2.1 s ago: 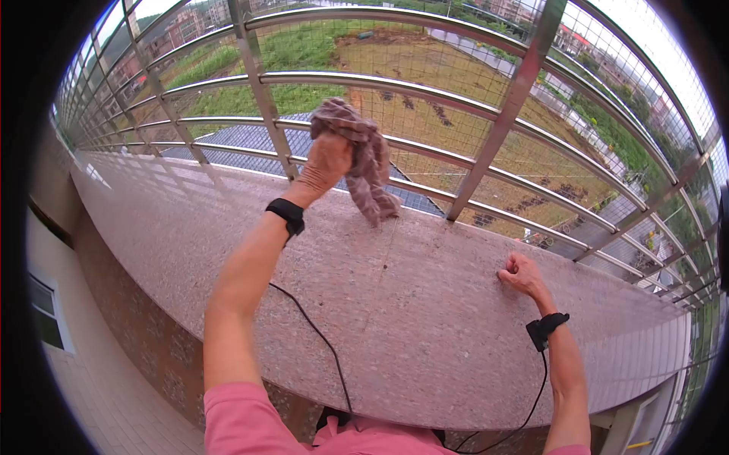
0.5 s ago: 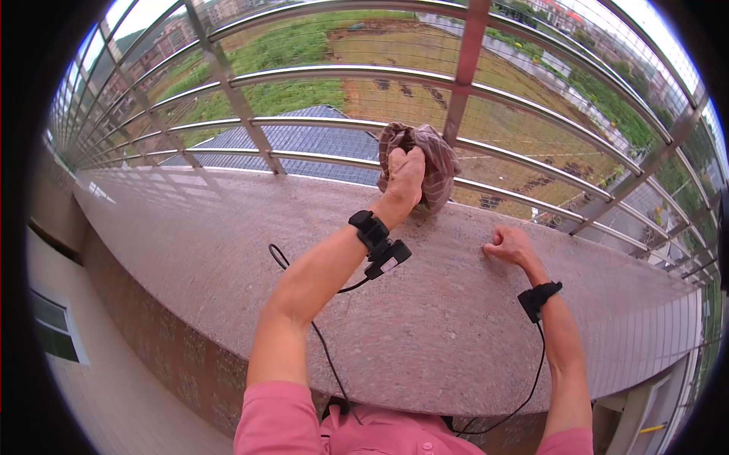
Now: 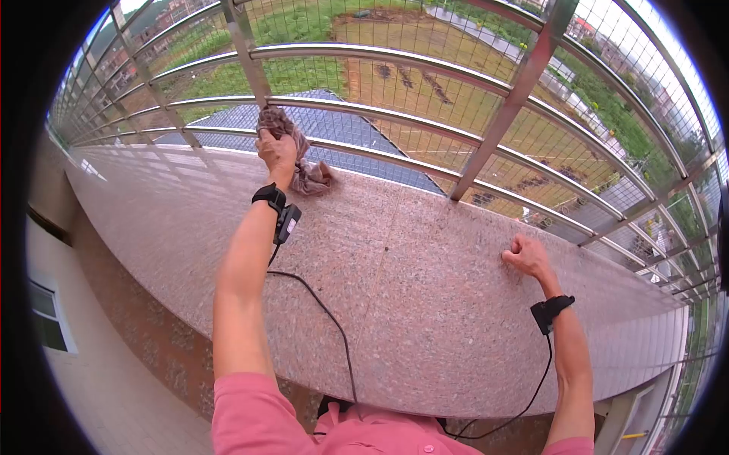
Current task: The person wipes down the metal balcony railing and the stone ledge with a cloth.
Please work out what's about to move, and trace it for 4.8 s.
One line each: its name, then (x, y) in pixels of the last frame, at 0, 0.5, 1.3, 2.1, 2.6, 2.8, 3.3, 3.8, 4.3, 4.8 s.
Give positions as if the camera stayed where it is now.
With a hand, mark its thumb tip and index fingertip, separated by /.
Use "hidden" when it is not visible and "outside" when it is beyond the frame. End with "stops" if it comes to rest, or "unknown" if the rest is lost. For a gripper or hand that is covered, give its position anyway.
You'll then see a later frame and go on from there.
brown checked cloth: (292, 146) (309, 148) (394, 168) (326, 163) (412, 178) (424, 182) (435, 190) (434, 196) stops
left hand: (283, 128)/(271, 123) (316, 136)/(302, 131) (381, 147)/(383, 145) (315, 138)/(318, 136) (426, 163)/(434, 162) (446, 173)/(442, 177) (443, 202)/(430, 196) (291, 191)/(290, 180) (216, 216)/(205, 199) (217, 215)/(210, 198)
right hand: (506, 252)/(518, 250) (505, 251)/(517, 250) (506, 250)/(519, 250) (505, 246)/(518, 250) (505, 245)/(517, 247) (507, 246)/(517, 249) (505, 244)/(519, 249) (505, 238)/(521, 248) (507, 230)/(520, 247) (462, 205)/(470, 212)

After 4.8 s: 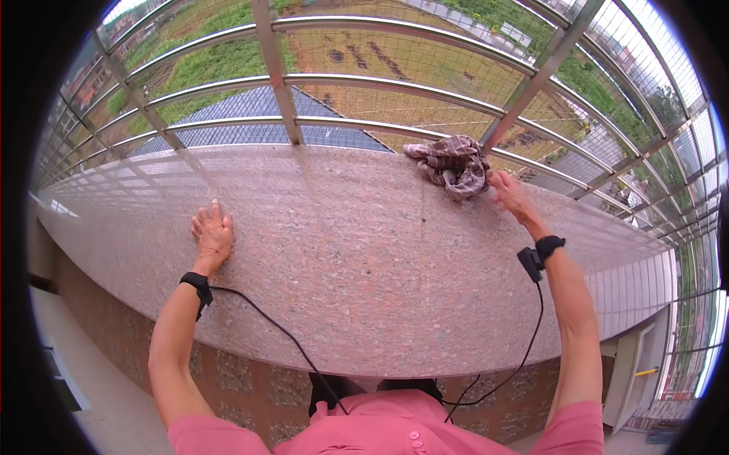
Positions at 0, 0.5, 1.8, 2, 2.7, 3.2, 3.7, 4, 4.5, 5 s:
brown checked cloth: (453, 165) (450, 163) (311, 145) (312, 148) (391, 167) (296, 158) hidden hidden hidden hidden
left hand: (225, 217)/(213, 200) (167, 215)/(159, 195) (166, 237)/(157, 216) stops
right hand: (489, 171)/(491, 178) (457, 164)/(484, 161) (298, 147)/(314, 152) (315, 144)/(323, 151) (381, 134)/(390, 154) (272, 145)/(291, 157) unknown

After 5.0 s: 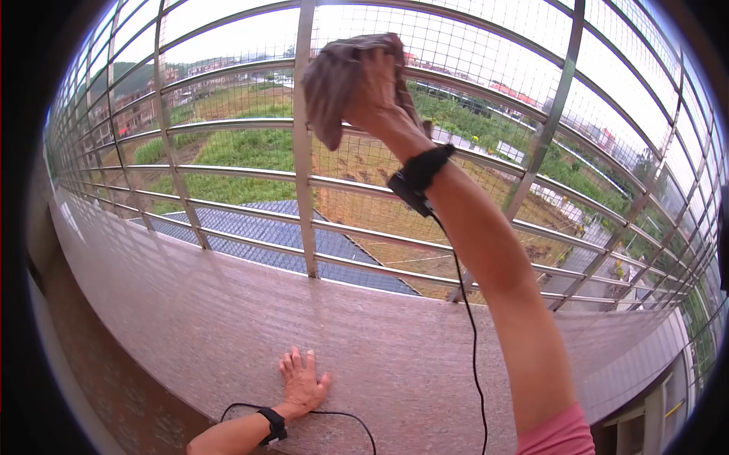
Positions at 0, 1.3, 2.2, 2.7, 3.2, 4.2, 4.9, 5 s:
brown checked cloth: (347, 80) (481, 162) (407, 140) (481, 210) (447, 206) (342, 182) (468, 253) (462, 254)
right hand: (323, 91)/(334, 56) (469, 165)/(477, 143) (404, 141)/(414, 135) (477, 210)/(481, 197) (438, 203)/(447, 195) (330, 191)/(327, 178) (457, 255)/(458, 245) (445, 260)/(448, 251)

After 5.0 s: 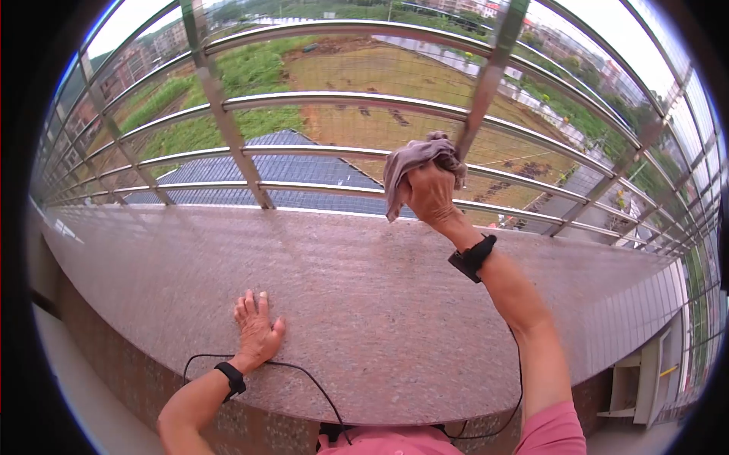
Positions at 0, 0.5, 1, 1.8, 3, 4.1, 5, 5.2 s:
brown checked cloth: (419, 164) (265, 148) (288, 147) (412, 194) (390, 201) (366, 208) (258, 189) (287, 184)
right hand: (398, 172)/(400, 160) (247, 167)/(251, 168) (284, 158)/(280, 152) (399, 208)/(403, 207) (400, 208)/(394, 203) (353, 199)/(354, 196) (260, 175)/(258, 176) (305, 168)/(301, 161)

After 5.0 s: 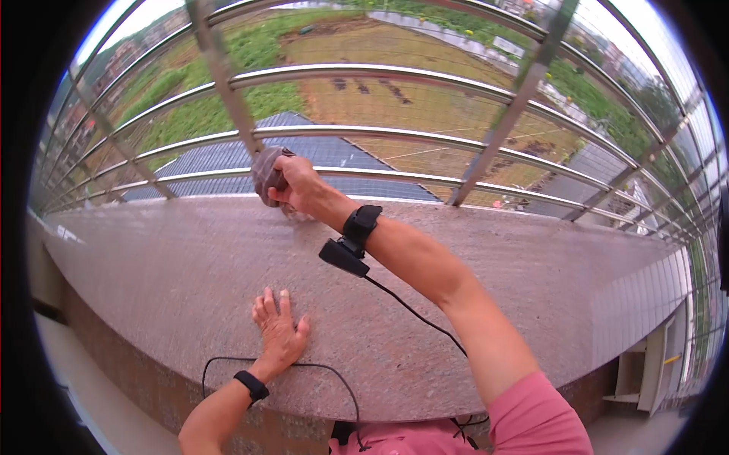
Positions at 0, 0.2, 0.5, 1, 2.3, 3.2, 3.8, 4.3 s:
brown checked cloth: (273, 176) (307, 169) (428, 191) (414, 201) (434, 210) (331, 212) (267, 216) (279, 217)
left hand: (302, 319)/(282, 291) (301, 319)/(282, 290) (298, 319)/(281, 289) (302, 318)/(281, 289) (289, 330)/(283, 292) (211, 290)/(219, 278) (208, 244)/(215, 232) (274, 235)/(273, 204)
right hand: (275, 160)/(272, 161) (328, 151)/(323, 143) (461, 174)/(460, 161) (422, 203)/(422, 185) (399, 214)/(430, 188) (281, 206)/(297, 192) (217, 229)/(220, 205) (358, 220)/(366, 216)

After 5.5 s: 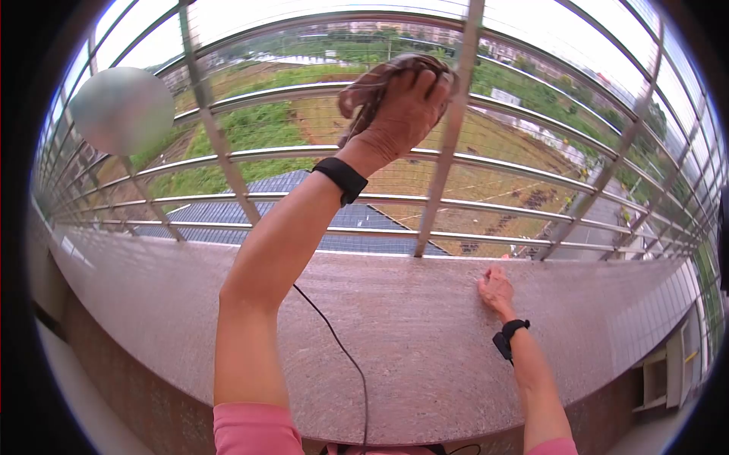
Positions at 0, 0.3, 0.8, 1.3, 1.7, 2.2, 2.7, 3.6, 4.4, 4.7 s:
brown checked cloth: (387, 91) (326, 117) (224, 129) (219, 74) (318, 35) (427, 117) (411, 115) (249, 170) (345, 201) (423, 206)
left hand: (432, 100)/(443, 75) (343, 98)/(350, 70) (221, 98)/(220, 77) (218, 23)/(210, 17) (377, 5)/outside (453, 59)/(468, 36) (430, 155)/(447, 141) (235, 175)/(232, 154) (350, 201)/(339, 181) (427, 226)/(432, 203)

